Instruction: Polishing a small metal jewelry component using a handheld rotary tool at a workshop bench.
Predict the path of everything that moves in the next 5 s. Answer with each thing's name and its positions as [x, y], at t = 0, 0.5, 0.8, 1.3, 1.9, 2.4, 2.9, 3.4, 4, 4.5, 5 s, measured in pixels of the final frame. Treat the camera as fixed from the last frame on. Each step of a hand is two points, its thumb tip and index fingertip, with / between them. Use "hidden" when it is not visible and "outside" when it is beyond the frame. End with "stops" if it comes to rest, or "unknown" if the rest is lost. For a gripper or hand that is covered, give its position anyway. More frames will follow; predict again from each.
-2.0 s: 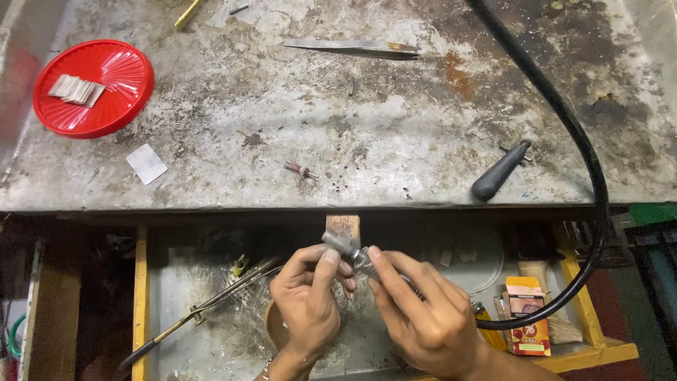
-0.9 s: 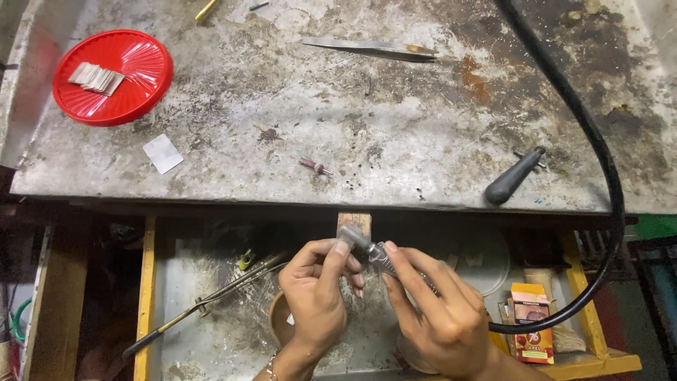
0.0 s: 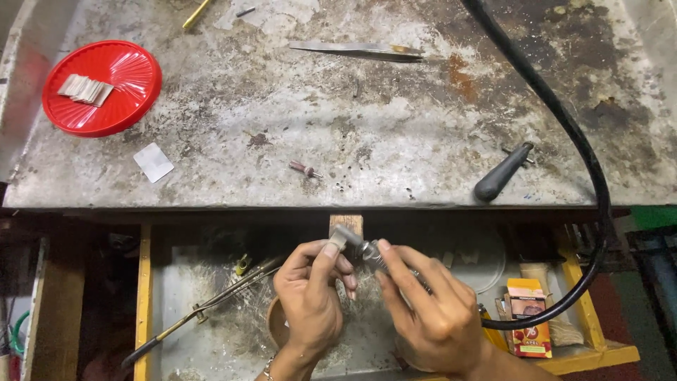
silver rotary tool handpiece with black flexible shaft: [397, 269] [392, 273] [390, 277] [399, 268] [393, 274] [404, 266] [435, 270] [434, 271] [430, 263] [429, 255] [408, 272]
small curved silver metal plate: [338, 239] [335, 241] [338, 245] [340, 241] [339, 244] [342, 244] [358, 250] [389, 271] [381, 268] [373, 258] [349, 247]
left hand: [331, 246]/[340, 251] [329, 246]/[340, 254] [335, 248]/[342, 253] [336, 250]/[343, 251] [336, 251]/[343, 250] [335, 252]/[344, 255] [350, 259]/[359, 270] [395, 285]/[396, 305] [372, 269]/[379, 269] [371, 269]/[379, 276] [346, 253]/[356, 262]
right hand: [380, 274]/[380, 247] [377, 276]/[377, 249] [380, 275]/[378, 249] [383, 273]/[381, 245] [383, 275]/[381, 247] [389, 270]/[392, 241] [407, 276]/[410, 239] [395, 276]/[401, 285] [391, 274]/[400, 283] [398, 264]/[398, 245] [390, 277]/[393, 248]

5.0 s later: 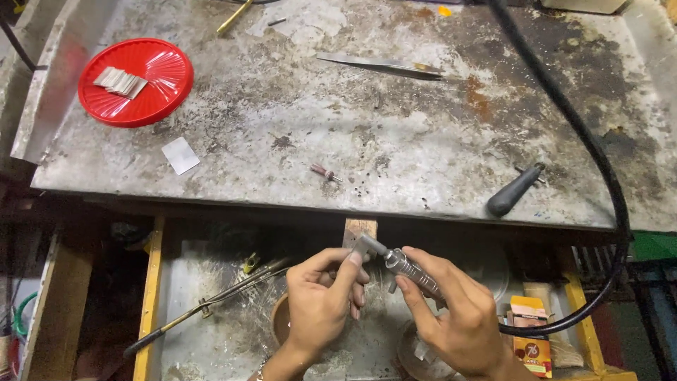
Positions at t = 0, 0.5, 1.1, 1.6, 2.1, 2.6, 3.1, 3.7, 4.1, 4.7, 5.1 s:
silver rotary tool handpiece with black flexible shaft: [419, 276] [418, 278] [416, 281] [415, 279] [410, 283] [409, 282] [413, 278] [433, 269] [416, 280] [415, 281] [409, 283]
right hand: [400, 281]/[406, 252] [400, 282]/[405, 255] [399, 283]/[404, 257] [396, 283]/[400, 257] [397, 283]/[399, 257] [394, 282]/[398, 258] [396, 279]/[399, 255] [417, 270]/[426, 243] [400, 280]/[404, 256] stops

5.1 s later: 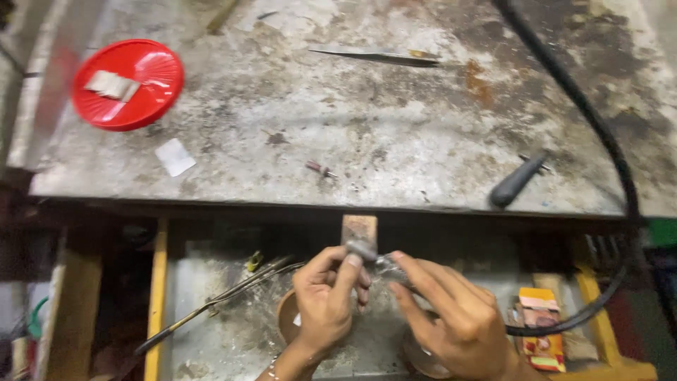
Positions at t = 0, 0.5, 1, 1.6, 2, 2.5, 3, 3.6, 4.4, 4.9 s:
silver rotary tool handpiece with black flexible shaft: [410, 279] [416, 276] [412, 279] [413, 277] [414, 277] [411, 280] [415, 275] [436, 266] [412, 278] [416, 274]
right hand: [399, 281]/[402, 255] [399, 276]/[401, 252] [399, 280]/[402, 254] [397, 280]/[400, 254] [399, 277]/[402, 254] [397, 282]/[402, 253] [398, 279]/[401, 251] [416, 268]/[427, 240] [397, 279]/[400, 252] [396, 281]/[399, 252]

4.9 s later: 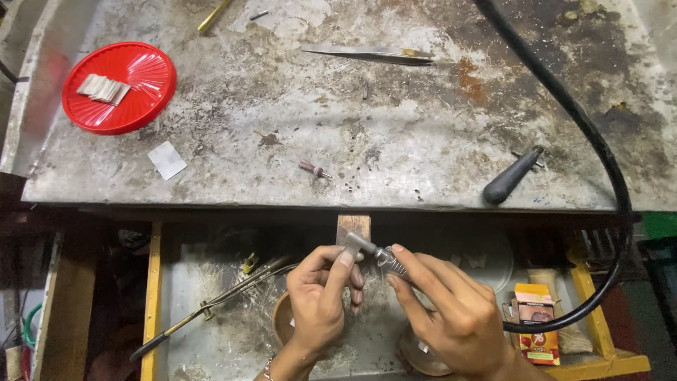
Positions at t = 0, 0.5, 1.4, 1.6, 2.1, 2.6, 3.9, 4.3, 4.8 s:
silver rotary tool handpiece with black flexible shaft: [409, 274] [403, 281] [410, 279] [410, 279] [408, 278] [454, 265] [431, 282] [429, 258] [420, 281]
small curved silver metal plate: [352, 248] [349, 251] [350, 254] [350, 254] [351, 252] [355, 250] [396, 287] [384, 289] [415, 312]
left hand: [348, 255]/[359, 265] [349, 255]/[362, 260] [351, 260]/[364, 254] [351, 259]/[366, 253] [351, 260]/[363, 255] [351, 258]/[361, 272] [406, 302]/[391, 275] [388, 306]/[390, 273] [415, 322]/[418, 292]
right hand: [390, 282]/[392, 252] [391, 282]/[391, 254] [393, 284]/[393, 257] [393, 283]/[394, 257] [392, 283]/[391, 256] [431, 268]/[444, 238] [399, 289]/[404, 296] [426, 277]/[430, 252] [420, 291]/[418, 264]

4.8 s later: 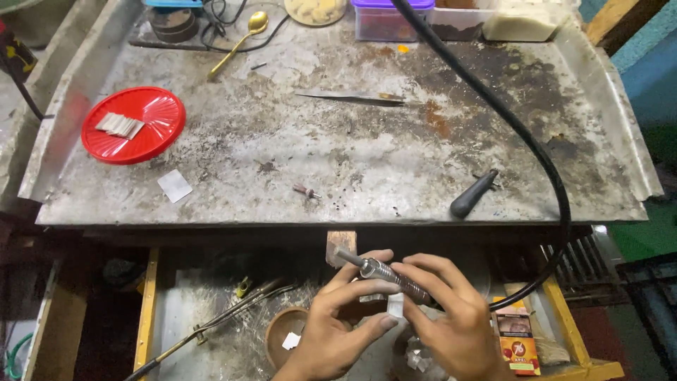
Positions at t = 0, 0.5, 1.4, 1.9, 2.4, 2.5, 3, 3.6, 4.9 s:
silver rotary tool handpiece with black flexible shaft: [400, 283] [408, 304] [515, 244] [435, 302] [436, 299] [442, 295] [425, 303] stops
small curved silver metal plate: [396, 306] [413, 346] [362, 264] [355, 259] [351, 258] [353, 260] [356, 254] stops
left hand: [395, 314]/[398, 289] [416, 360]/[418, 326] [367, 283]/[366, 252] [356, 266]/[353, 247] [351, 265]/[355, 258] [351, 266]/[355, 256] [356, 259]/[350, 254] stops
right hand: [401, 293]/[398, 266] [395, 318]/[401, 337] [494, 264]/[497, 244] [405, 300]/[408, 279] [409, 300]/[415, 277] [414, 298]/[422, 278] [397, 301]/[401, 281] stops

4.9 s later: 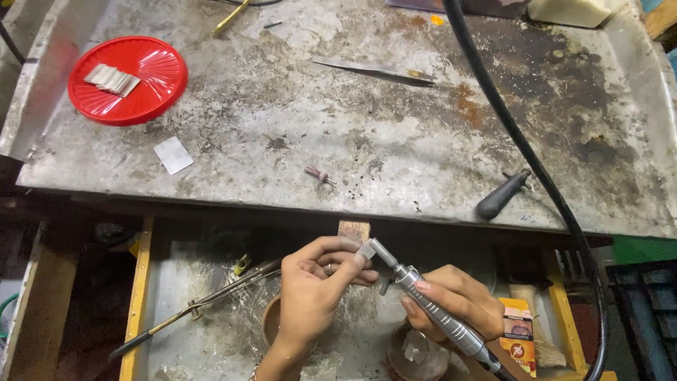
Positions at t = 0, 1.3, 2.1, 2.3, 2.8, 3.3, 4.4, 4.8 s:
silver rotary tool handpiece with black flexible shaft: [437, 309] [436, 313] [429, 310] [428, 312] [421, 314] [441, 308] [437, 316] [426, 314]

